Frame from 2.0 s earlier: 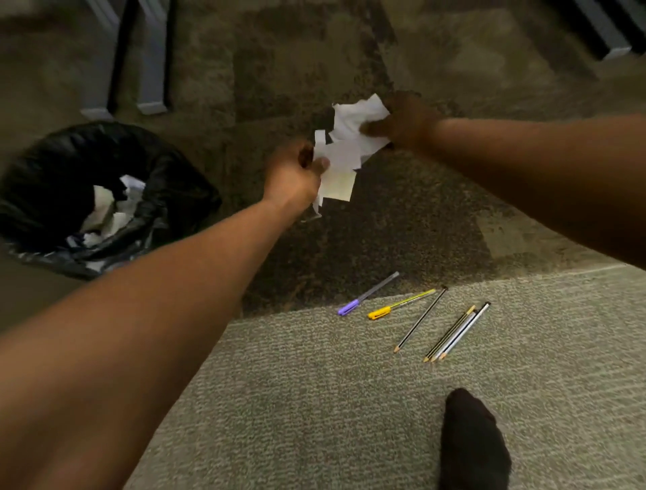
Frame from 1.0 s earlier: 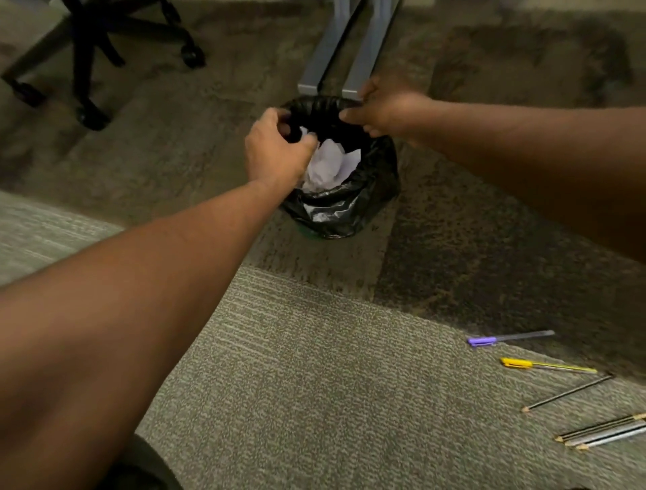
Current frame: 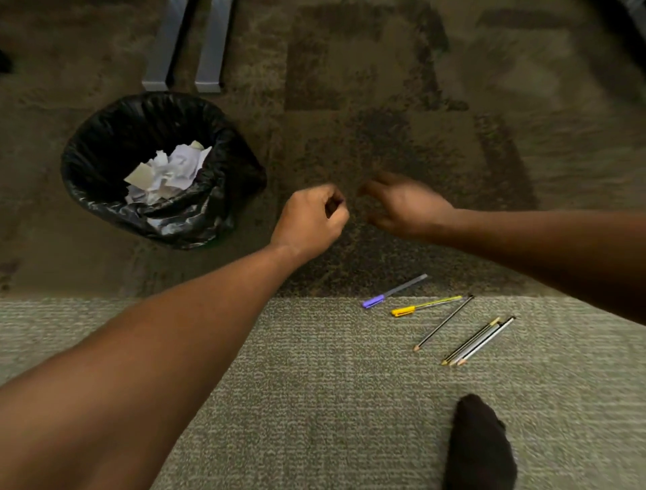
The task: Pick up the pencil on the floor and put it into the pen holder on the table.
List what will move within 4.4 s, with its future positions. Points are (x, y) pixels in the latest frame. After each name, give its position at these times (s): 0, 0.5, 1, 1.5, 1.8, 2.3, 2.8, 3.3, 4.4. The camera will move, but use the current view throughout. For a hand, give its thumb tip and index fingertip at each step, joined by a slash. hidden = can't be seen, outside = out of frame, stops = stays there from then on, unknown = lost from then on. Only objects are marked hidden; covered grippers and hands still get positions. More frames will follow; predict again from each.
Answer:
single striped pencil: (444, 322) (444, 322) (444, 322) (455, 316) (451, 282) (439, 272) (423, 255) (465, 199) hidden
bunch of striped pencils: (478, 341) (478, 341) (478, 341) (468, 348) (470, 346) (477, 350) (475, 334) (529, 222) hidden
left hand: (344, 207)/(343, 210) (389, 267)/(392, 264) (418, 284)/(414, 282) (442, 330)/(438, 322) (436, 286)/(430, 288) (422, 279)/(427, 272) (422, 267)/(425, 259) (450, 167)/(455, 175) unknown
right hand: (369, 220)/(361, 193) (421, 267)/(418, 245) (455, 296)/(459, 290) (478, 340)/(475, 331) (480, 338)/(476, 333) (482, 350)/(480, 337) (488, 328)/(483, 327) (555, 236)/(565, 247) unknown

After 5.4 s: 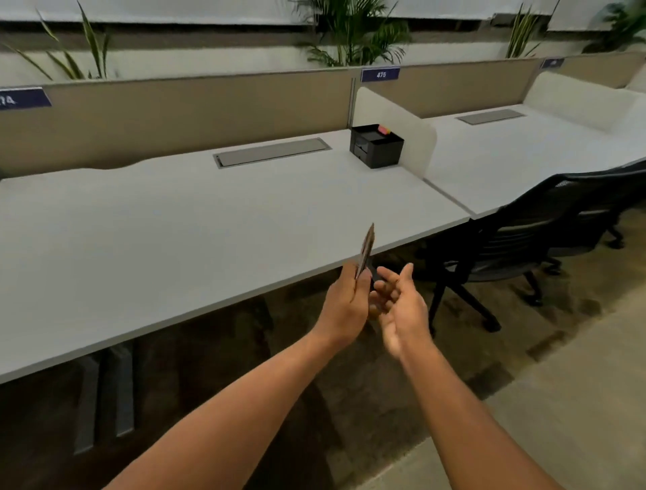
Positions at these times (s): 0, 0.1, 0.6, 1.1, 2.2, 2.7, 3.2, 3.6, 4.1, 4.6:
single striped pencil: (364, 253) (369, 254) (406, 213) (407, 177) (380, 106) (370, 123) stops
bunch of striped pencils: (366, 253) (371, 255) (406, 215) (407, 179) (381, 109) (372, 124) stops
left hand: (370, 272)/(375, 279) (369, 272)/(370, 276) (404, 223)/(399, 218) (398, 185)/(392, 187) (345, 141)/(342, 124) (337, 150)/(335, 134) (335, 153)/(333, 137) (344, 153)/(343, 133) (357, 173)/(353, 150) (346, 191)/(331, 166)
right hand: (404, 267)/(374, 272) (398, 238)/(377, 255) (403, 198)/(398, 211) (415, 159)/(407, 171) (383, 97)/(382, 107) (370, 114)/(373, 122) (372, 115)/(377, 118) (371, 130)/(373, 130) (375, 151)/(373, 151) (349, 174)/(342, 172)

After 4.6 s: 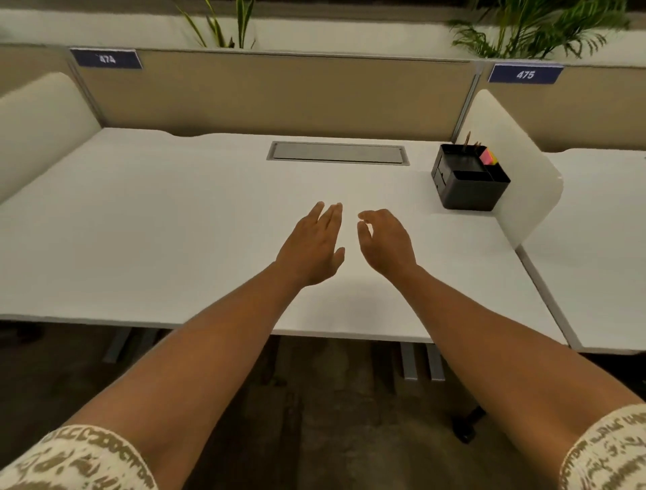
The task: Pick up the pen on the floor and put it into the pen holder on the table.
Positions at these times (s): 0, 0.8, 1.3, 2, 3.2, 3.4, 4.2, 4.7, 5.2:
pair of purple and yellow pens: hidden outside outside outside outside outside outside outside (127, 418)
left hand: (343, 245)/(335, 204) (130, 354)/(142, 331) (84, 457)/(88, 433) outside outside outside outside (107, 484)/(118, 482) (136, 396)/(148, 400)
right hand: (363, 222)/(361, 214) (146, 334)/(152, 320) (118, 422)/(124, 406) outside outside outside outside outside (146, 425)/(145, 411)

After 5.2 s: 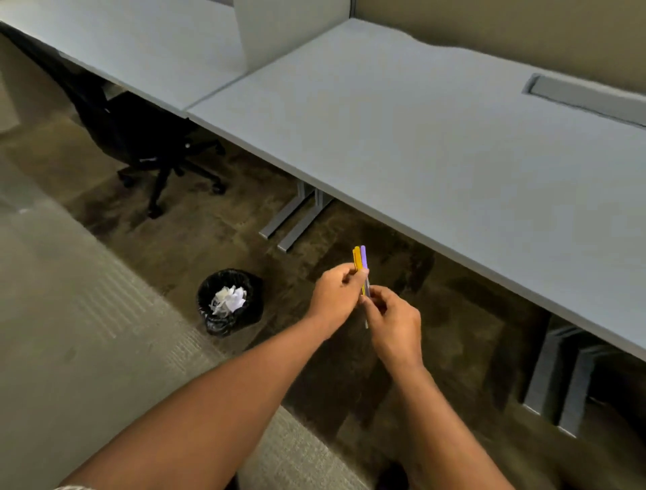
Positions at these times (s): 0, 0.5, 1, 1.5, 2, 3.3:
pair of purple and yellow pens: (363, 283) (512, 237) outside outside outside outside
left hand: (364, 269)/(368, 278) (486, 223)/(490, 228) (610, 208)/(607, 213) outside outside outside
right hand: (359, 297)/(360, 286) (508, 233)/(503, 229) outside outside outside outside

